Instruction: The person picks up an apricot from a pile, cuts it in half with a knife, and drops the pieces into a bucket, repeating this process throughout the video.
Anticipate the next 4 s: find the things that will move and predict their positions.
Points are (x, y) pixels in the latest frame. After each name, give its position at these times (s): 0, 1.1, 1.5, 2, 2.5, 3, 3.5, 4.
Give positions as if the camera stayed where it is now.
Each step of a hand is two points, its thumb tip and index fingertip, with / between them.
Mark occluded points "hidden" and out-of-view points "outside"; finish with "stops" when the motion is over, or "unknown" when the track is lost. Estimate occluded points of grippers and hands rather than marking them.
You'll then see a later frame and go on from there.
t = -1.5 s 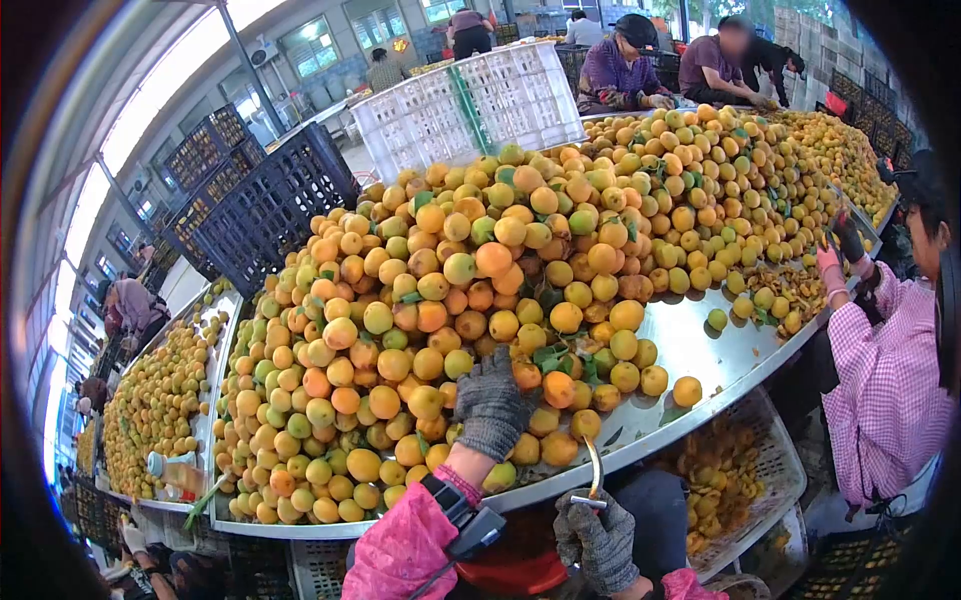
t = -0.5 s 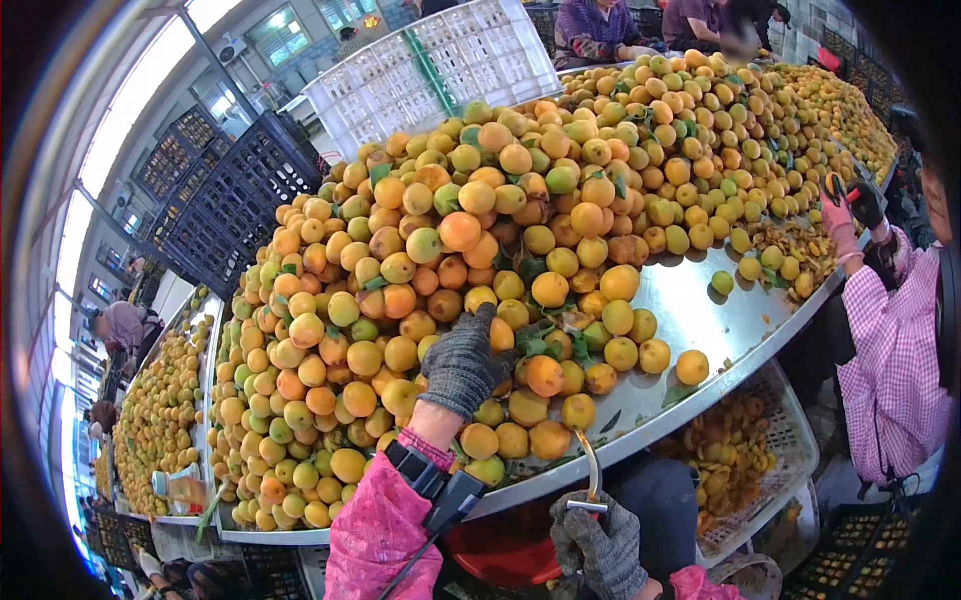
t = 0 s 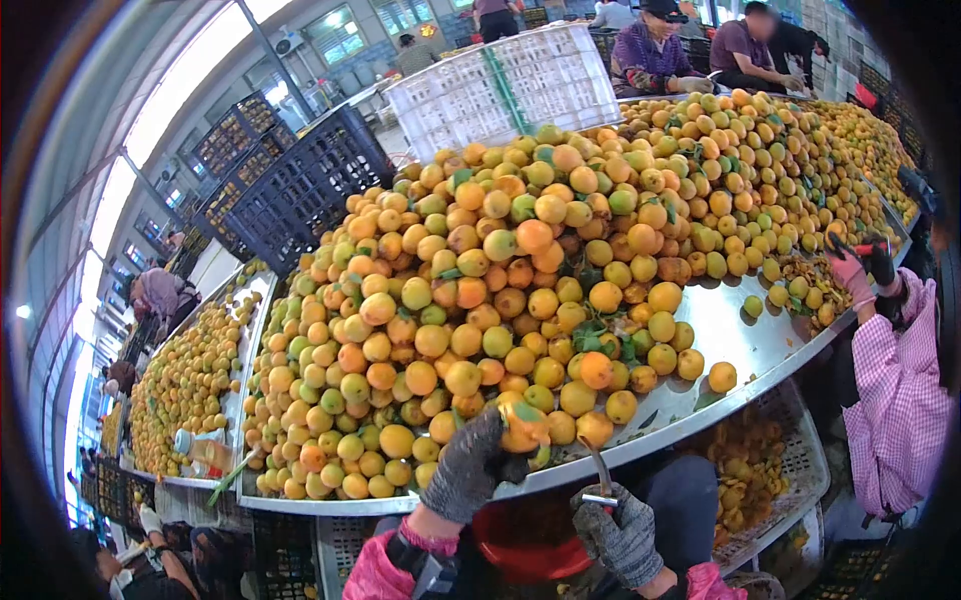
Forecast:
curved knife: (604, 480) (506, 589) (549, 550) (525, 581) (534, 545) (518, 568) (537, 586) (536, 589)
orange apricot: (521, 426) (502, 564) (499, 574) (499, 575) (482, 574) (487, 569) (505, 585) (525, 591)
left hand: (526, 457)/(519, 423) (489, 576)/(505, 558) (477, 588)/(498, 552) (497, 588)/(501, 555) (470, 585)/(490, 558) (471, 584)/(497, 554) outside/(504, 561) outside/(532, 572)
right hand: (584, 506)/(580, 499) outside/(501, 577) (530, 579)/(540, 561) outside/(530, 589) (529, 565)/(538, 561) (515, 592)/(517, 579) outside/(537, 588) outside/(536, 576)

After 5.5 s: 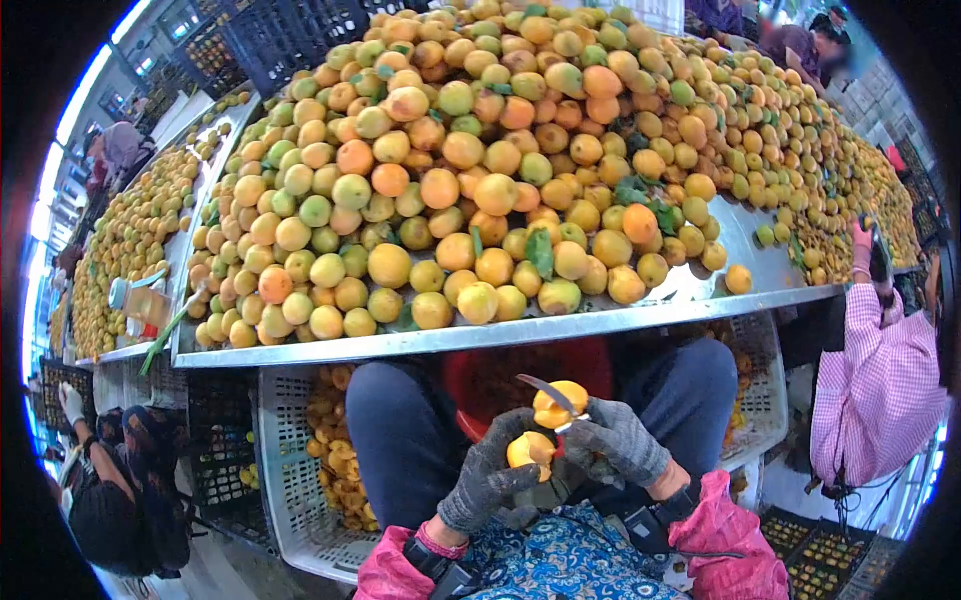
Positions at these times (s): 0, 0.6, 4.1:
curved knife: (560, 399) (445, 424) hidden
orange apricot: (544, 430) (461, 477) hidden
left hand: (544, 467)/(535, 416) (427, 449)/(476, 445) (474, 486)/(530, 487)
right hand: (568, 429)/(554, 415) (457, 480)/(457, 443) (495, 554)/(493, 536)

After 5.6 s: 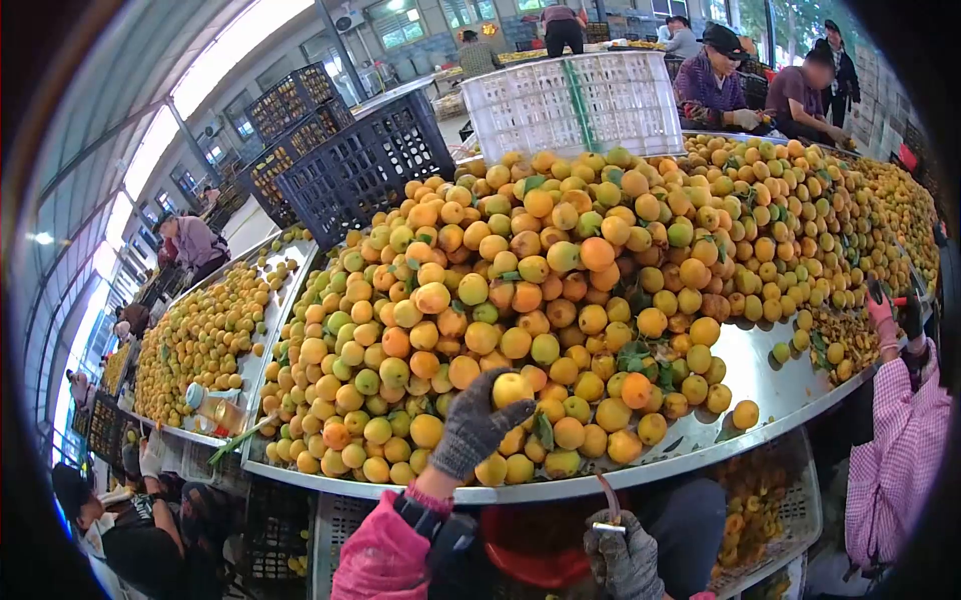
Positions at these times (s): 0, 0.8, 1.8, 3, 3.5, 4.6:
curved knife: (613, 505) (548, 565) (557, 569) (526, 557) hidden (554, 545)
yellow apricot: (512, 391) (521, 562) (526, 565) (516, 562) (525, 553) outside
left hand: (530, 407)/(509, 379) (517, 574)/(548, 555) (534, 586)/(529, 547) (534, 569)/(517, 547) (539, 560)/(533, 542) (492, 568)/(529, 566)
right hand: (604, 528)/(592, 519) (544, 587)/(551, 546) (554, 588)/(565, 573) (537, 576)/(544, 532) (535, 577)/(539, 534) (534, 578)/(532, 558)

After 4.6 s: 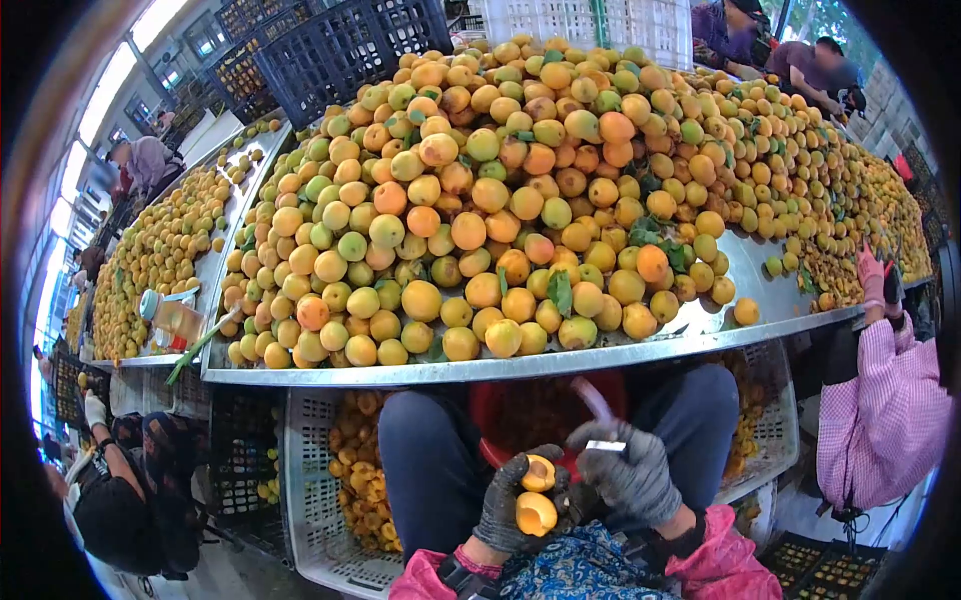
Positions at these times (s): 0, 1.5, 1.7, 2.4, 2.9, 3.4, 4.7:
curved knife: (602, 414) (570, 379) (566, 392) (598, 378) (613, 369) (635, 376) hidden
yellow apricot: (536, 496) (555, 456) (558, 475) hidden hidden hidden hidden
yellow-orange apricot: (468, 229) (468, 229) (468, 229) (468, 229) (472, 225) (528, 342) (587, 460)
left hand: (516, 456)/(554, 452) (523, 389)/(557, 400) (537, 403)/(560, 414) (370, 369)/(341, 346) (494, 241)/(458, 222) (517, 350)/(527, 332) (590, 474)/(592, 438)
right hand: (585, 456)/(574, 434) (554, 416)/(548, 394) (556, 434)/(553, 415) (592, 414)/(587, 410) (613, 398)/(599, 389) (640, 397)/(614, 401) (606, 476)/(610, 460)

